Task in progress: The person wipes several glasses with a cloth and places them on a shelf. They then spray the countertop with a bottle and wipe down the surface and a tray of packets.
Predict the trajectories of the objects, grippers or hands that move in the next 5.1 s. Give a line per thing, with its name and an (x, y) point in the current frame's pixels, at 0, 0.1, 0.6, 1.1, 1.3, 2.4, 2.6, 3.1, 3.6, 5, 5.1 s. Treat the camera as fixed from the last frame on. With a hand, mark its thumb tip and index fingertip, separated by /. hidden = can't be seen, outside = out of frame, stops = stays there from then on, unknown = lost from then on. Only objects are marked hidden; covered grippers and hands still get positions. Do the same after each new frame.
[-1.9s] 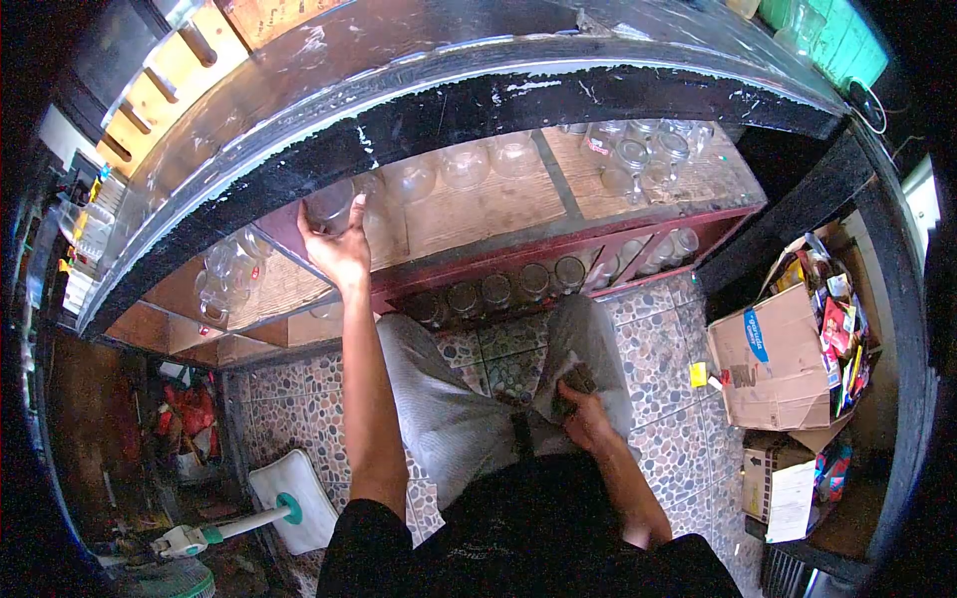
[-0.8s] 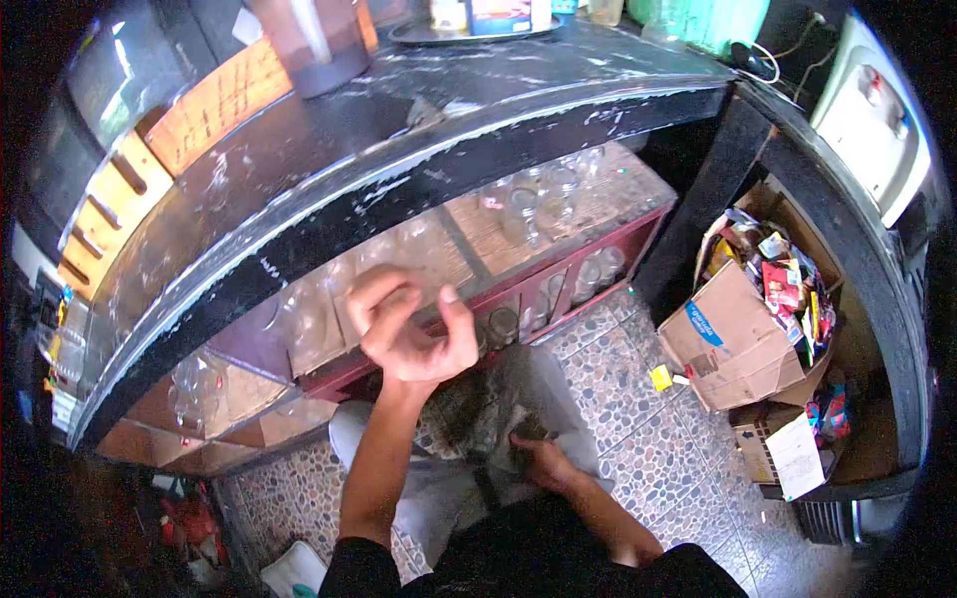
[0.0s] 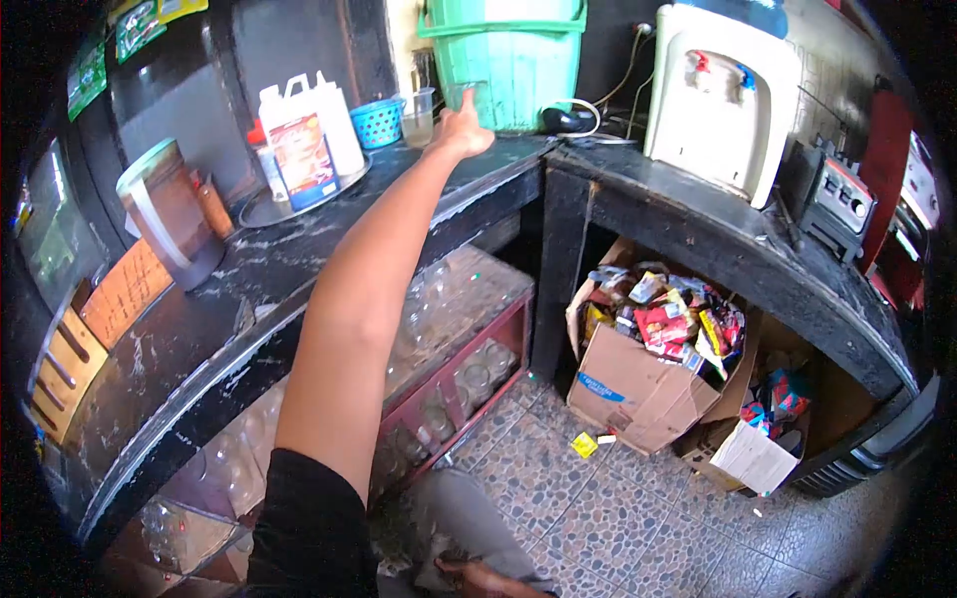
clear flared glass: (470, 109) (470, 109) (468, 114) (464, 117) (450, 101) (348, 529) (354, 530) (371, 535) (366, 536) stops
olive-grey cloth: (450, 561) hidden hidden hidden hidden (387, 476) (337, 533) (393, 522) (354, 560) (373, 527) (347, 551)
left hand: (486, 133)/(468, 86) (486, 128)/(459, 76) (478, 109)/(459, 74) (478, 123)/(444, 84) (474, 114)/(431, 75) (361, 534)/(316, 514) (368, 535)/(324, 514) (382, 545)/(341, 515) (381, 548)/(341, 519) (378, 553)/(333, 521) (379, 553)/(331, 521)
right hand: (447, 566)/(451, 568) (456, 545)/(461, 552) (455, 544)/(453, 551) (456, 551)/(448, 554) (448, 558)/(439, 561) (379, 483)/(381, 469) (345, 534)/(325, 518) (388, 539)/(372, 529) (354, 572)/(336, 551) (367, 527)/(348, 509) (348, 548)/(333, 529)

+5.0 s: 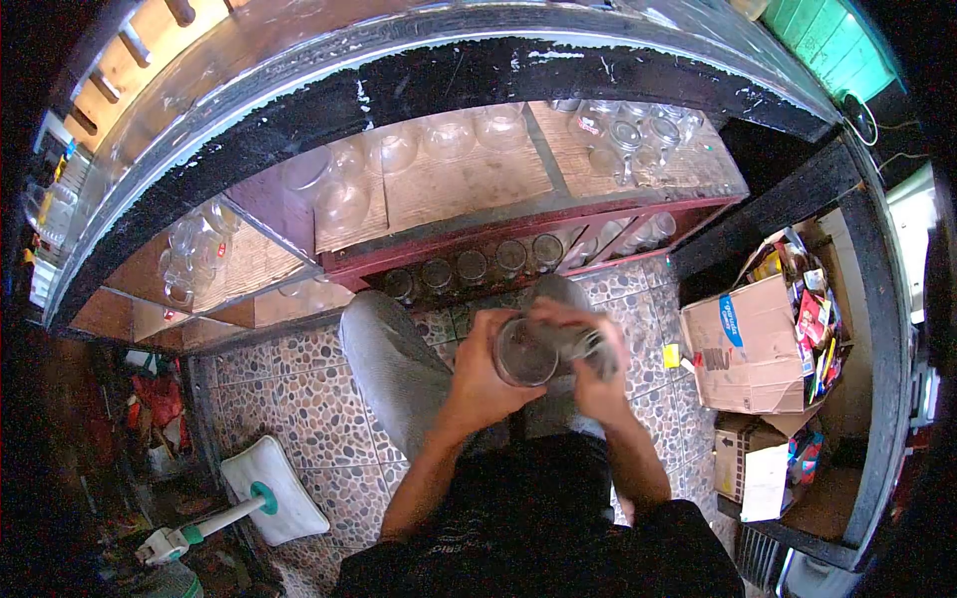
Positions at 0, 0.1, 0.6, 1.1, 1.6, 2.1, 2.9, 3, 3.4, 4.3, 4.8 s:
clear flared glass: (525, 353) (517, 353) (515, 367) (502, 358) (502, 355) (518, 361) (508, 351) (518, 351) (502, 349) (501, 364) (505, 349)
olive-grey cloth: (585, 348) (540, 371) (579, 352) (561, 408) (536, 393) (606, 335) (592, 393) (605, 339) (543, 395) (530, 405) (605, 366)
left hand: (541, 378)/(510, 313) (544, 379)/(510, 313) (508, 335)/(506, 314) (468, 318)/(496, 317) (476, 316)/(499, 310) (487, 315)/(519, 320) (484, 315)/(500, 309) (483, 310)/(515, 296) (480, 317)/(501, 312) stops
right hand: (568, 343)/(566, 310) (539, 366)/(539, 331) (576, 357)/(562, 327) (556, 419)/(530, 397) (534, 396)/(520, 365) (583, 352)/(578, 330) (569, 409)/(548, 391) (603, 349)/(585, 333) (538, 404)/(525, 369) (525, 406)/(518, 368) (588, 380)/(568, 364)

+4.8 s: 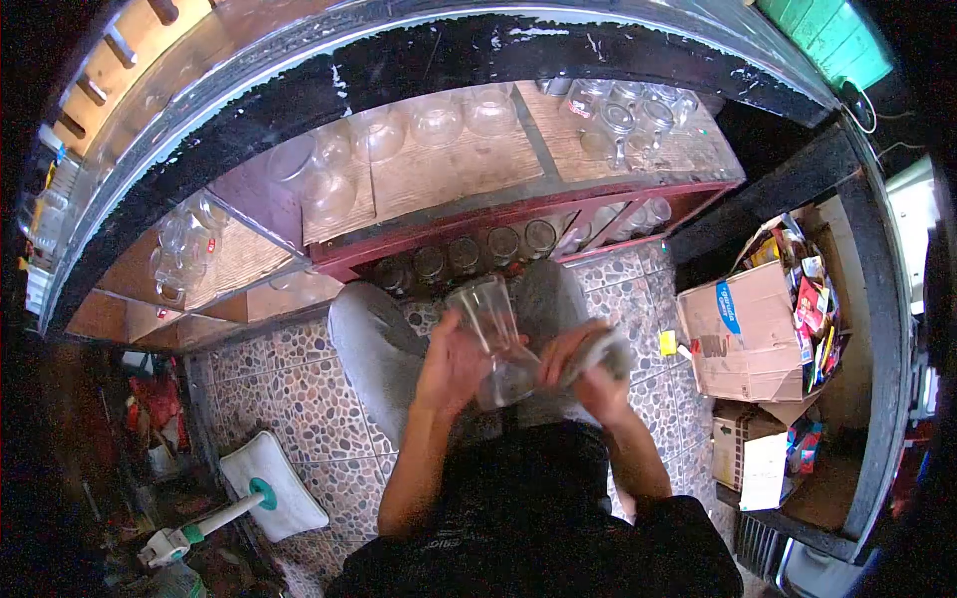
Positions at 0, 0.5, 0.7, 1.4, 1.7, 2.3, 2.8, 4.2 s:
clear flared glass: (495, 338) (492, 345) (498, 346) (506, 353) (504, 343) (495, 338) (518, 344) (433, 272)
olive-grey cloth: (598, 354) (528, 389) (538, 399) (522, 397) (497, 439) (589, 328) (550, 383) (530, 385)
left hand: (464, 311)/(490, 302) (466, 306)/(485, 294) (476, 311)/(486, 292) (473, 311)/(492, 301) (480, 314)/(488, 298) (523, 350)/(492, 300) (533, 370)/(504, 310) (469, 271)/(398, 225)
right hand: (580, 370)/(560, 353) (521, 394)/(507, 367) (530, 410)/(514, 386) (514, 390)/(509, 359) (510, 436)/(483, 412) (608, 320)/(579, 304) (542, 379)/(533, 358) (509, 392)/(503, 365)

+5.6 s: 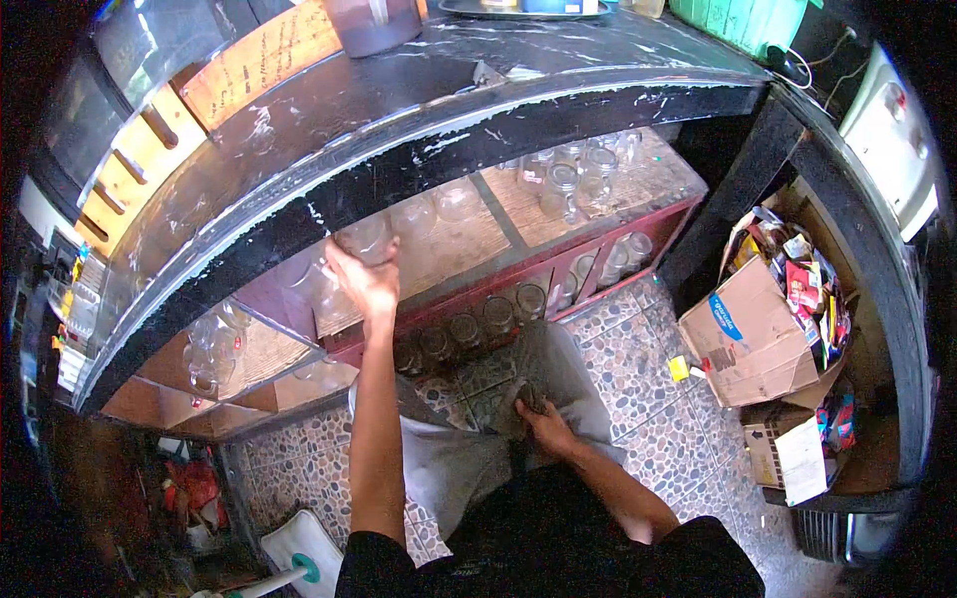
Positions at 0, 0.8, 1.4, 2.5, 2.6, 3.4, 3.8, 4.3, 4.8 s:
olive-grey cloth: (529, 401) (528, 401) (535, 421) (474, 444) (465, 434) (256, 60) (227, 41) (209, 135) (222, 155)
left hand: (394, 243)/(332, 230) (399, 258)/(357, 257) (392, 261)/(351, 258) (415, 410)/(424, 424) (376, 388)/(406, 405) unknown
right hand: (519, 409)/(518, 395) (508, 417)/(518, 403) (517, 429)/(514, 415) (425, 320)/(354, 370) (402, 330)/(362, 363) unknown

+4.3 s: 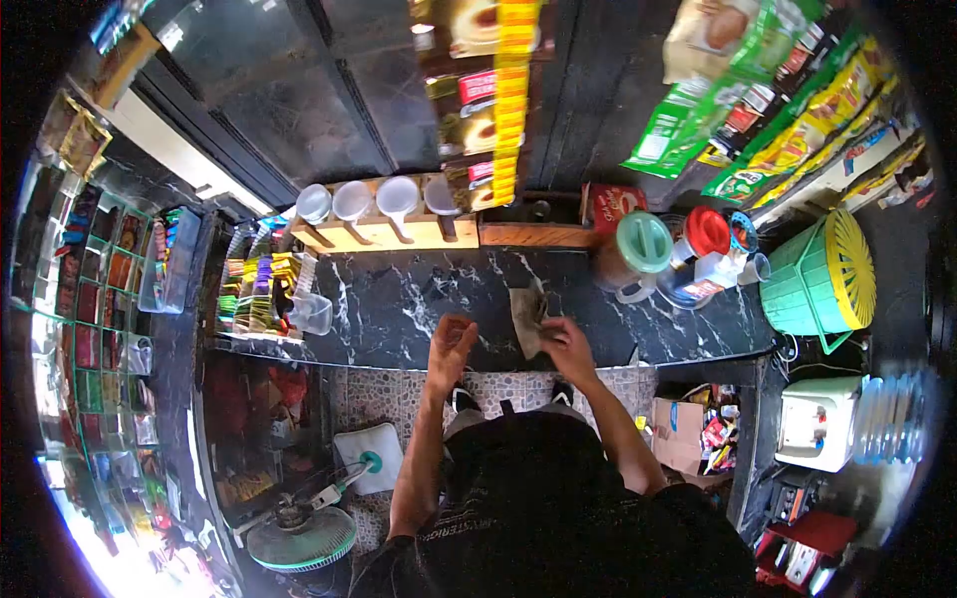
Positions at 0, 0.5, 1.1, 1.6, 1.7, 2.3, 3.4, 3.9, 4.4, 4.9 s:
olive-grey cloth: (526, 320) (527, 329) (527, 329) (527, 329) (527, 329) (527, 329) (533, 347) (534, 336) (562, 293) (557, 277)
clear spray bottle with black nozzle: (308, 312) (308, 312) (310, 306) (401, 283) (423, 281) (445, 289) stops
left hand: (478, 327)/(473, 326) (365, 329)/(355, 326) (305, 296)/(292, 301) (398, 282)/(385, 272) (420, 281)/(408, 269) (445, 304)/(415, 296) (534, 349)/(535, 343) (494, 334)/(491, 301) (544, 309)/(543, 290) (509, 267)/(522, 247)
right hand: (542, 337)/(545, 324) (498, 371)/(501, 370) (491, 373)/(492, 368) (501, 378)/(501, 375) (504, 379)/(505, 377) (537, 337)/(556, 329) (544, 334)/(549, 334) (563, 306)/(558, 309) (582, 279)/(593, 265) (606, 265)/(620, 256)

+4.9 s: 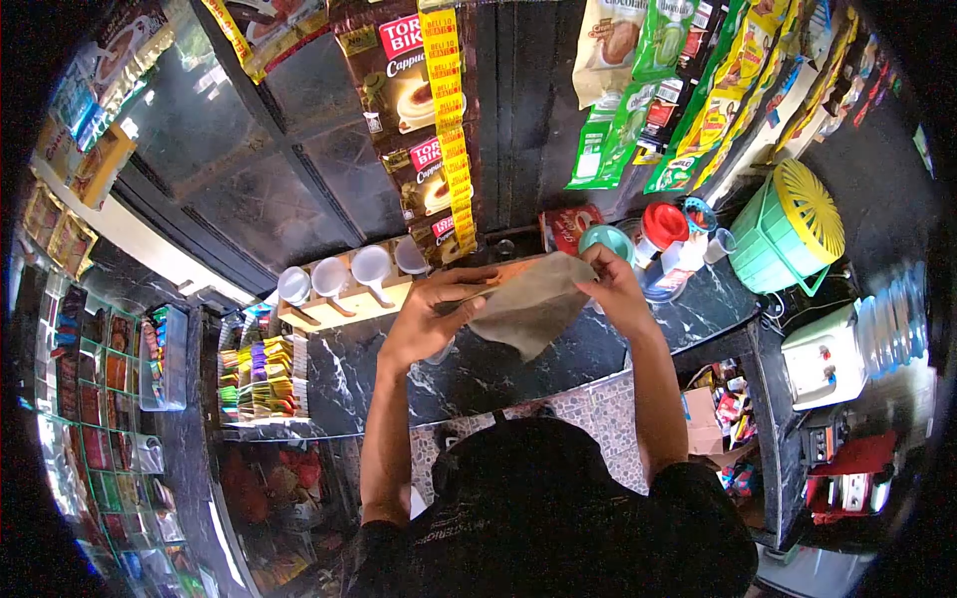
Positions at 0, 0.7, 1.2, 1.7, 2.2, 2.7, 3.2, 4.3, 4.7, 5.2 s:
olive-grey cloth: (531, 303) (506, 315) (525, 337) (519, 348) (516, 356) (532, 311) (533, 338) (524, 336) (523, 308) (532, 366)
left hand: (485, 303)/(492, 284) (439, 253)/(470, 248) (495, 339)/(502, 314) (492, 345)/(493, 323) (488, 355)/(494, 332) (475, 367)/(477, 347) (426, 343)/(467, 340) (447, 336)/(439, 316) (445, 296)/(441, 286) (431, 386)/(439, 388)
right hand: (571, 281)/(581, 270) (556, 294)/(543, 273) (563, 315)/(555, 296) (571, 318)/(573, 304) (560, 337)/(551, 327) (605, 363)/(617, 316) (629, 331)/(610, 333) (619, 370)/(610, 358) (593, 306)/(598, 265) (626, 387)/(627, 374)

